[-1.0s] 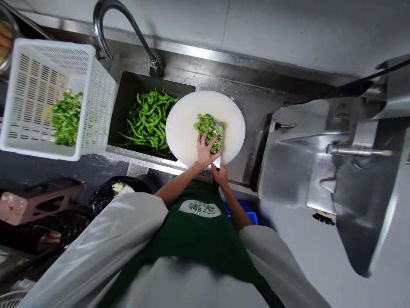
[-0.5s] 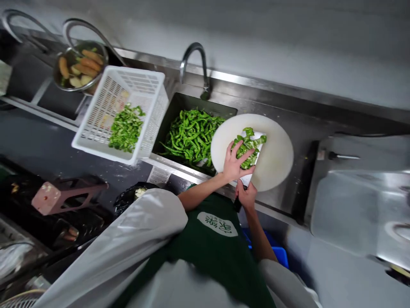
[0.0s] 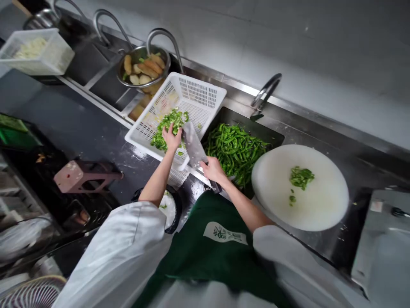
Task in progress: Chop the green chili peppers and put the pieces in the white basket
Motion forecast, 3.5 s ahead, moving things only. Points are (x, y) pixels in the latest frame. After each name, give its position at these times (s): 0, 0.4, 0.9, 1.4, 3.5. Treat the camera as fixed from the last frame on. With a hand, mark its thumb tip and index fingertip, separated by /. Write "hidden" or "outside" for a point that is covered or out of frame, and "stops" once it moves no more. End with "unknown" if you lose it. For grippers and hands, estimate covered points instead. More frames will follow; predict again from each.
steel cleaver with black handle: (197, 154) (294, 197) (314, 228) (275, 178) (284, 188)
small handful of chopped green pepper: (300, 179) (300, 179) (300, 182) (278, 170) hidden
left hand: (179, 131)/(172, 125) (227, 140)/(230, 136) (304, 193)/(314, 186) (291, 176)/(290, 165) (248, 181)/(249, 175)
right hand: (199, 162)/(201, 167) (285, 207)/(285, 218) (307, 234)/(301, 243) (267, 191)/(266, 195) (288, 211)/(292, 198)

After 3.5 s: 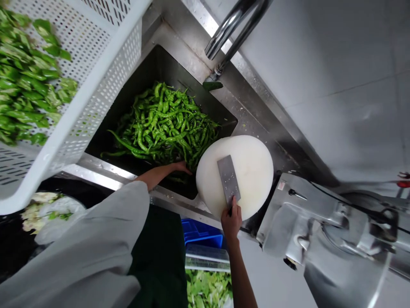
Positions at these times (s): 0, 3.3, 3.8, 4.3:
steel cleaver with black handle: (229, 184) (236, 187) (262, 195) (278, 209)
bunch of long green chili peppers: hidden hidden (271, 129) (284, 175)
right hand: (229, 210)/(235, 196) (238, 212)/(238, 196) (261, 218)/(257, 205) (271, 227)/(264, 221)

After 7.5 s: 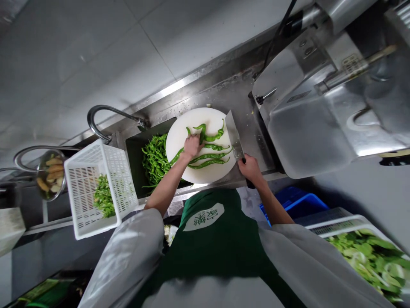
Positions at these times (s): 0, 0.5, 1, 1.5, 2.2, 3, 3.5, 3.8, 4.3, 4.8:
steel cleaver with black handle: (236, 144) (237, 144) (238, 143) (237, 143) (237, 141) (241, 143) (247, 155) (244, 161) (247, 159) (238, 165)
long curved green chili pepper: hidden (196, 117) (209, 127) (207, 122) stops
left hand: (204, 143)/(203, 137) (190, 108)/(188, 104) (188, 129)/(190, 125) (160, 145)/(147, 135) (206, 139)/(206, 135) (213, 144)/(214, 140) (218, 162)/(218, 158) (225, 155)/(222, 150) (212, 150)/(215, 150) (220, 160)/(217, 154)
right hand: (241, 160)/(239, 161) (241, 159)/(239, 161) (241, 159)/(240, 162) (241, 159)/(238, 161) (240, 159)/(239, 161) (258, 159)/(259, 161) (261, 174)/(262, 177) (255, 181)/(256, 184) (260, 182)/(262, 184) (251, 184)/(253, 188)

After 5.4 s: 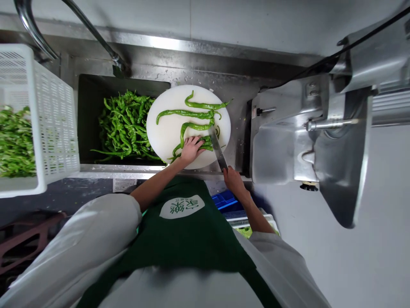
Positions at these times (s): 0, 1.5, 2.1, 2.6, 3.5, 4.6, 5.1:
steel cleaver with black handle: (219, 153) (223, 145) (216, 136) (220, 140) (232, 133) (242, 159) (229, 156)
bunch of long green chili peppers: (195, 138) (188, 138) (187, 141) stops
long curved green chili pepper: (203, 105) (203, 105) (203, 105) (205, 107) (185, 115) (178, 120) (178, 120)
handful of pepper stem ends: hidden (220, 126) (220, 126) (220, 126) (220, 126) (222, 116) (79, 247)
left hand: (204, 150)/(204, 143) (198, 122)/(200, 120) (198, 123)/(202, 123) (194, 108)/(199, 105) (188, 104)/(189, 103) (219, 114)/(220, 112) (82, 227)/(83, 235)
right hand: (224, 170)/(225, 173) (232, 161)/(234, 164) (222, 153)/(224, 156) (226, 155)/(226, 159) (235, 153)/(235, 157) (241, 178)/(237, 180) unknown

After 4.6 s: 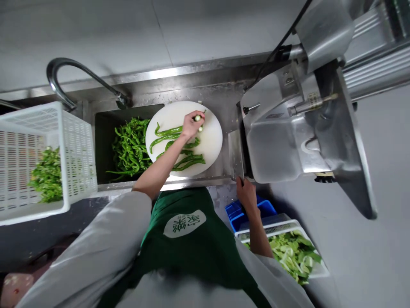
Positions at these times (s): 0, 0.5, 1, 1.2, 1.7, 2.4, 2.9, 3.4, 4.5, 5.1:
steel cleaver with black handle: (237, 159) (223, 157) (209, 155) (200, 156) (206, 154) (209, 151) (197, 148) (202, 146) (218, 153) (215, 154)
long curved green chili pepper: (169, 131) (169, 131) (169, 131) (169, 131) (169, 131) (164, 114) stops
handful of pepper stem ends: (199, 121) (92, 261) hidden hidden hidden hidden hidden hidden hidden hidden
left hand: (203, 120)/(203, 118) (96, 242)/(97, 250) unknown

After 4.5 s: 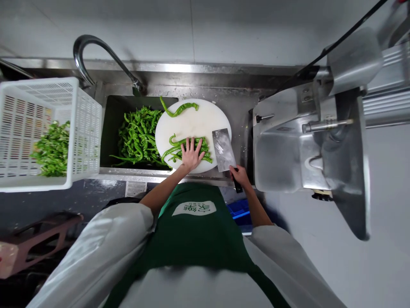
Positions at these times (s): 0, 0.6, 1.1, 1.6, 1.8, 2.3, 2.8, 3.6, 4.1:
steel cleaver with black handle: (225, 156) (222, 156) (217, 151) (214, 154) (213, 155) (207, 155) (203, 156) (212, 157) (205, 155)
bunch of long green chili peppers: (190, 150) (190, 151) (191, 149) (189, 150) (188, 149) (188, 149) (188, 151) (202, 151) (203, 151)
left hand: (205, 152)/(201, 140) (212, 146)/(204, 132) (213, 146)/(204, 133) (206, 146)/(197, 133) (203, 148)/(193, 135) (200, 149)/(191, 135) (195, 150)/(186, 136) (203, 150)/(196, 135) (200, 147)/(194, 134)
right hand: (229, 165)/(231, 172) (222, 166)/(223, 172) (218, 164)/(219, 169) (216, 164)/(217, 168) (215, 167)/(217, 172) (209, 168)/(210, 172) (206, 174)/(208, 179) (211, 173)/(212, 179) (205, 174)/(205, 181)

